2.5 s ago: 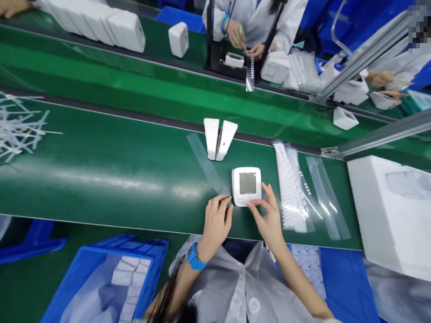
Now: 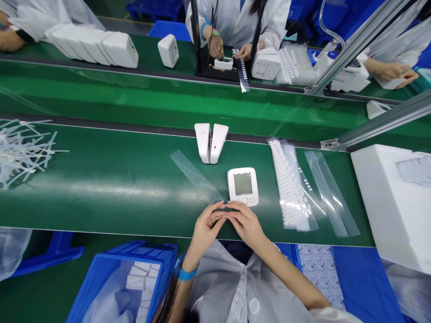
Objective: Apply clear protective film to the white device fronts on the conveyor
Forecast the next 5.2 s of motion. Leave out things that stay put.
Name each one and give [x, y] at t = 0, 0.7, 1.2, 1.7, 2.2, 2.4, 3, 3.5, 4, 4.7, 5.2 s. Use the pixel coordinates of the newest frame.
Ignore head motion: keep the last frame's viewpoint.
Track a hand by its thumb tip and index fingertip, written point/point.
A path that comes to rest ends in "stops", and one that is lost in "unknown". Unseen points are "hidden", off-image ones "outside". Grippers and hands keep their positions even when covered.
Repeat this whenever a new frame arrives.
white device with screen: [243, 187] [243, 187] [244, 187] [244, 187] [243, 187] [244, 187] [244, 187] [243, 189] [253, 168] [248, 162] [248, 162]
clear plastic backing strip: [197, 178] [190, 184] [189, 175] [189, 175] [189, 175] [189, 175] [189, 175] [189, 175] [210, 180] [245, 208] [324, 189]
left hand: [226, 218]/[224, 204] [220, 214]/[222, 202] [243, 202]/[226, 184] [248, 199]/[229, 182] [248, 199]/[229, 182] [248, 199]/[229, 182] [248, 199]/[229, 182] [239, 204]/[231, 185] [221, 214]/[218, 194] [234, 255]/[249, 237] [233, 227]/[242, 217]
right hand: [229, 217]/[222, 215] [241, 213]/[237, 214] [256, 198]/[255, 202] [257, 198]/[254, 202] [257, 199]/[254, 202] [257, 199]/[254, 202] [257, 199]/[259, 199] [259, 192]/[253, 183] [265, 170]/[261, 168] [247, 206]/[242, 185] [335, 181]/[327, 173]

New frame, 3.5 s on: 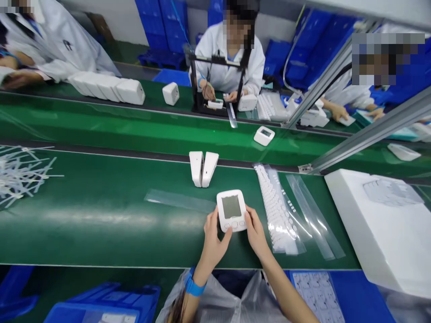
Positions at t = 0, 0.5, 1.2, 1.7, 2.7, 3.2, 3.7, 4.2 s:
white device with screen: [232, 211] [240, 190] [236, 184] [236, 184] [239, 184] [260, 159] [249, 103] [243, 102]
white device with screen: [209, 168] [209, 168] [209, 168] [209, 168] [215, 167] [217, 218] hidden hidden
clear plastic backing strip: [181, 201] [201, 203] [232, 229] [306, 209] hidden hidden hidden hidden
left hand: [228, 226]/[220, 206] [210, 236]/[208, 216] [224, 283]/[237, 260] [222, 251]/[230, 239] [217, 169]/[221, 160] [204, 215]/[203, 203] unknown
right hand: [246, 213]/[241, 205] [250, 192]/[247, 190] [232, 225]/[228, 207] [312, 201]/[305, 194] [226, 201]/[244, 175] [255, 171]/[269, 149] [248, 112]/[253, 96] [247, 108]/[250, 97]

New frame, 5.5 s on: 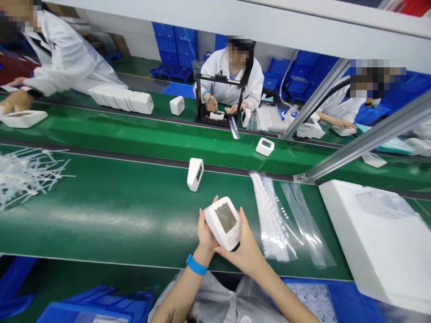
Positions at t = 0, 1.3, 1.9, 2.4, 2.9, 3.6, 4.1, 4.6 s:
white device with screen: [224, 223] [225, 209] stops
clear strip with white tabs: [284, 214] [282, 210] [229, 254] [231, 238] [219, 238] [204, 234] [209, 235] [209, 234]
left hand: [202, 207]/[217, 198] [206, 223]/[206, 207] [230, 227]/[245, 233] [230, 236]/[233, 224] [221, 235]/[228, 229] [201, 223]/[205, 211] [212, 221]/[213, 215] [214, 222]/[213, 214]
right hand: [218, 245]/[242, 206] [280, 200]/[280, 196] [246, 243]/[236, 235] [232, 229]/[229, 220] [223, 227]/[220, 228] [224, 221]/[223, 225] [221, 220]/[220, 224] [221, 220]/[220, 223]

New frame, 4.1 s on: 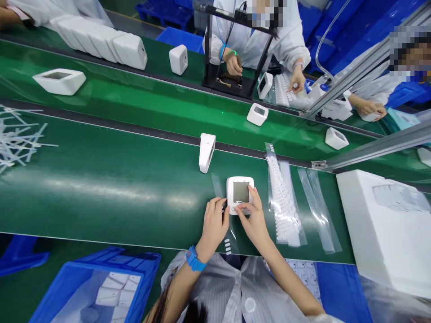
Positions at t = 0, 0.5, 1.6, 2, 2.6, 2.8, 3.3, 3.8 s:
clear strip with white tabs: [224, 222] [224, 221] [225, 221] [222, 223] [233, 227] [226, 225] [230, 221] [230, 221]
left hand: [227, 208]/[228, 200] [229, 208]/[228, 200] [230, 208]/[229, 200] [220, 214]/[219, 200] [230, 219]/[229, 208] [222, 214]/[219, 203] [239, 208]/[228, 190] [243, 207]/[229, 188]
right hand: [238, 207]/[236, 210] [238, 207]/[236, 209] [240, 209]/[237, 210] [251, 207]/[246, 203] [237, 219]/[232, 220] [241, 223]/[237, 225] [252, 207]/[249, 211] [253, 207]/[250, 211]

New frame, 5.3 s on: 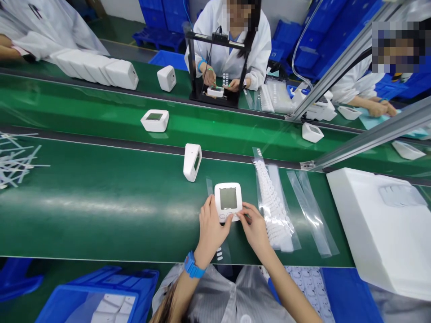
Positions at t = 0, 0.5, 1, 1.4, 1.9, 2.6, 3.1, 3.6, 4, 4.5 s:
white device with screen: [228, 201] [228, 201] [228, 202] [228, 202] [229, 203] [257, 142] [252, 116] [248, 96] stops
white device with screen: [193, 161] [193, 161] [193, 161] [193, 161] [193, 161] [193, 161] [193, 161] [193, 161] [197, 169] [223, 197]
clear strip with white tabs: [215, 226] [215, 226] [215, 226] [215, 226] [215, 226] hidden hidden [187, 214] [181, 228] [196, 231]
left hand: [229, 213]/[216, 195] [229, 213]/[215, 194] [229, 213]/[216, 194] [220, 210]/[215, 195] [219, 214]/[217, 198] unknown
right hand: [239, 213]/[237, 216] [239, 212]/[237, 216] [242, 212]/[241, 214] [242, 210]/[243, 204] [237, 212]/[236, 203] [260, 139]/[261, 137] unknown

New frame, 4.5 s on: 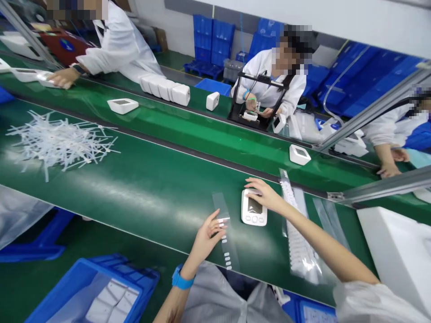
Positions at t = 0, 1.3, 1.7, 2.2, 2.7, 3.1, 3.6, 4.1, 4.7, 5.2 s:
clear strip with white tabs: [224, 233] [236, 233] [236, 232] [236, 232] [237, 231] [237, 230] [237, 230] [237, 230] [236, 228] [237, 236]
left hand: [225, 230]/[220, 210] [242, 217]/[244, 211] [242, 217]/[244, 211] [243, 216]/[244, 210] [245, 216]/[243, 209] [245, 216]/[243, 208] [245, 216]/[243, 208] [245, 216]/[243, 208] [240, 215]/[240, 206] [240, 225]/[236, 212]
right hand: [246, 197]/[242, 195] [255, 218]/[252, 221] [252, 218]/[249, 220] [251, 216]/[249, 219] [254, 216]/[252, 218] [254, 218]/[250, 220] [254, 218]/[250, 220] [254, 218]/[250, 220] [261, 218]/[258, 219] [242, 222]/[237, 222]

